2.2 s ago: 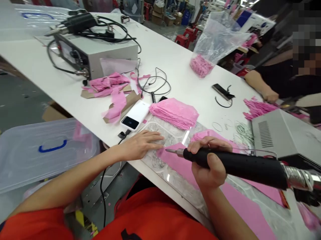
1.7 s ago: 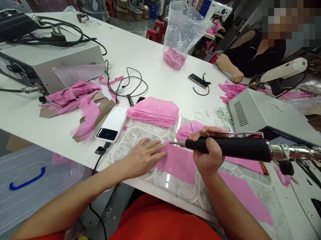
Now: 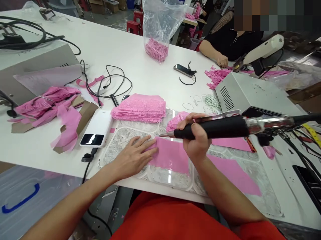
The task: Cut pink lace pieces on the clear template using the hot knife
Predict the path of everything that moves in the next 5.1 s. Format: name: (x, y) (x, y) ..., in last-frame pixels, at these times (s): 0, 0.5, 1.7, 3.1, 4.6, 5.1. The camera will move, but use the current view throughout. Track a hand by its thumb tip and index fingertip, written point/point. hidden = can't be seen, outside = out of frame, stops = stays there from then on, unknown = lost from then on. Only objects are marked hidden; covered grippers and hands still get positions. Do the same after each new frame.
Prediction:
black hot knife: (216, 128) (272, 143) (264, 143) (275, 155) (258, 141) (241, 139)
left hand: (151, 155)/(158, 150) (152, 155)/(160, 148) (186, 175)/(189, 165) (184, 190)/(189, 180) (153, 162)/(159, 152) (148, 162)/(154, 154)
right hand: (194, 124)/(196, 119) (244, 136)/(244, 131) (236, 138)/(238, 133) (244, 155)/(240, 148) (229, 135)/(230, 131) (214, 134)/(217, 131)

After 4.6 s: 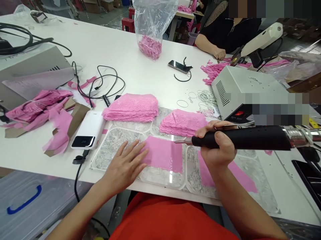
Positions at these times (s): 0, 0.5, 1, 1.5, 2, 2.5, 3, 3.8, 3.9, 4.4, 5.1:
black hot knife: (243, 139) (226, 137) (210, 132) (198, 129) (182, 131) (176, 136) (171, 138) (155, 144) (158, 141) (302, 156) (296, 159)
left hand: (143, 162)/(150, 152) (139, 163)/(145, 155) (133, 168)/(140, 159) (128, 171)/(134, 160) (129, 172)/(132, 160) (129, 173)/(131, 161) (129, 174)/(130, 162) (127, 172)/(130, 161) (125, 171)/(130, 160) (174, 181)/(182, 176) (209, 192)/(210, 179)
right hand: (215, 133)/(216, 129) (201, 133)/(204, 130) (187, 129)/(190, 125) (177, 128)/(179, 124) (162, 131)/(164, 126) (157, 135)/(158, 130) (151, 137)/(155, 133) (133, 145)/(139, 141) (136, 143)/(142, 136) (264, 146)/(265, 141) (262, 151)/(263, 145)

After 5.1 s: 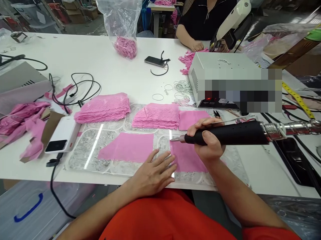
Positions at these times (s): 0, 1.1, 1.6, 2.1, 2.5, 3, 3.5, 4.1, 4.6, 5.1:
black hot knife: (229, 135) (296, 143) (296, 141) outside outside outside outside outside (313, 159) (293, 154)
left hand: (174, 178)/(177, 167) (171, 157)/(176, 148) (170, 157)/(177, 147) (170, 156)/(181, 146) (170, 156)/(182, 146) (170, 157)/(178, 148) (171, 157)/(178, 148) (172, 158)/(177, 148) (172, 158)/(177, 148) (171, 160)/(175, 151)
right hand: (204, 132)/(206, 126) (261, 137)/(264, 131) (258, 134)/(260, 132) (316, 162)/(315, 155) (314, 168)/(315, 161) (314, 167)/(313, 161) (289, 157)/(292, 152) (282, 153)/(287, 146) (270, 148)/(273, 143) (254, 143)/(258, 138)

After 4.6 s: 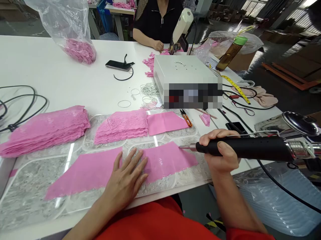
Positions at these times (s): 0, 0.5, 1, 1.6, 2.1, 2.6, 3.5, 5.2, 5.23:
black hot knife: (245, 147) (234, 145) (227, 141) (213, 140) (215, 143) (200, 146) (209, 157) (223, 159) (223, 159)
layered pink lace piece: (166, 161) (166, 161) (166, 161) (166, 161) (166, 161) (166, 161) (166, 161) (131, 161) (127, 162)
left hand: (144, 171)/(148, 159) (143, 173)/(147, 162) (145, 174)/(147, 163) (147, 177)/(147, 163) (144, 189)/(146, 175) (145, 199)/(148, 184) (144, 207)/(148, 192) (101, 151)/(104, 150) (91, 155)/(94, 154)
right hand: (218, 143)/(219, 138) (205, 142)/(207, 136) (196, 140)/(199, 135) (180, 143)/(182, 136) (178, 148)/(179, 141) (165, 154)/(166, 148) (173, 168)/(171, 160) (188, 182)/(187, 176) (188, 182)/(187, 176)

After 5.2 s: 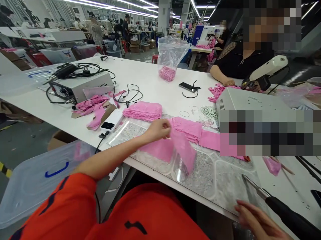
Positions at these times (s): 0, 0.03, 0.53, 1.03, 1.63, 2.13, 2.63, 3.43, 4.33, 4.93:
layered pink lace piece: (184, 149) (180, 148) (156, 145) (155, 147) (153, 108) (146, 107) (142, 107) stops
sheer pink lace piece: hidden hidden hidden hidden hidden hidden (179, 123) (160, 129) (145, 137) (145, 137)
left hand: (169, 131)/(171, 132) (163, 130)/(165, 131) (136, 140)/(136, 141) (133, 146)/(138, 143) (132, 97)/(133, 100) (132, 108)/(135, 110) (172, 121)/(177, 125) (147, 130)/(146, 132) (165, 122)/(164, 126) (164, 120)/(166, 124)
right hand: (229, 201)/(227, 198) (229, 201)/(227, 198) (172, 160)/(169, 158) (169, 162)/(167, 160) (167, 98)/(169, 101) (168, 112)/(166, 111) (189, 128)/(185, 127) (174, 143)/(169, 144) (176, 126)/(173, 125) (169, 124)/(168, 125)

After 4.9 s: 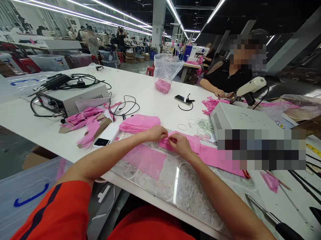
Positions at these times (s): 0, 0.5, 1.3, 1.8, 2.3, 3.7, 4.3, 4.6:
sheer pink lace piece: (177, 138) (176, 138) (175, 139) (194, 134) (207, 189) (208, 191) (208, 191) hidden
plain pink fabric piece: (220, 160) (220, 160) (220, 160) (220, 160) (220, 160) (220, 155) (205, 184) (206, 191)
left hand: (164, 136)/(166, 140) (169, 140)/(165, 141) (166, 140)/(163, 138) (195, 140)/(188, 139) (179, 183)/(180, 183) (209, 153)/(206, 156) (194, 182)/(194, 187) (193, 190)/(190, 196)
right hand: (169, 140)/(168, 141) (171, 140)/(169, 142) (180, 133)/(178, 136) (200, 127)/(199, 129) (237, 197)/(235, 204) (222, 164)/(220, 160) (233, 204)/(222, 198) (232, 217)/(223, 205)

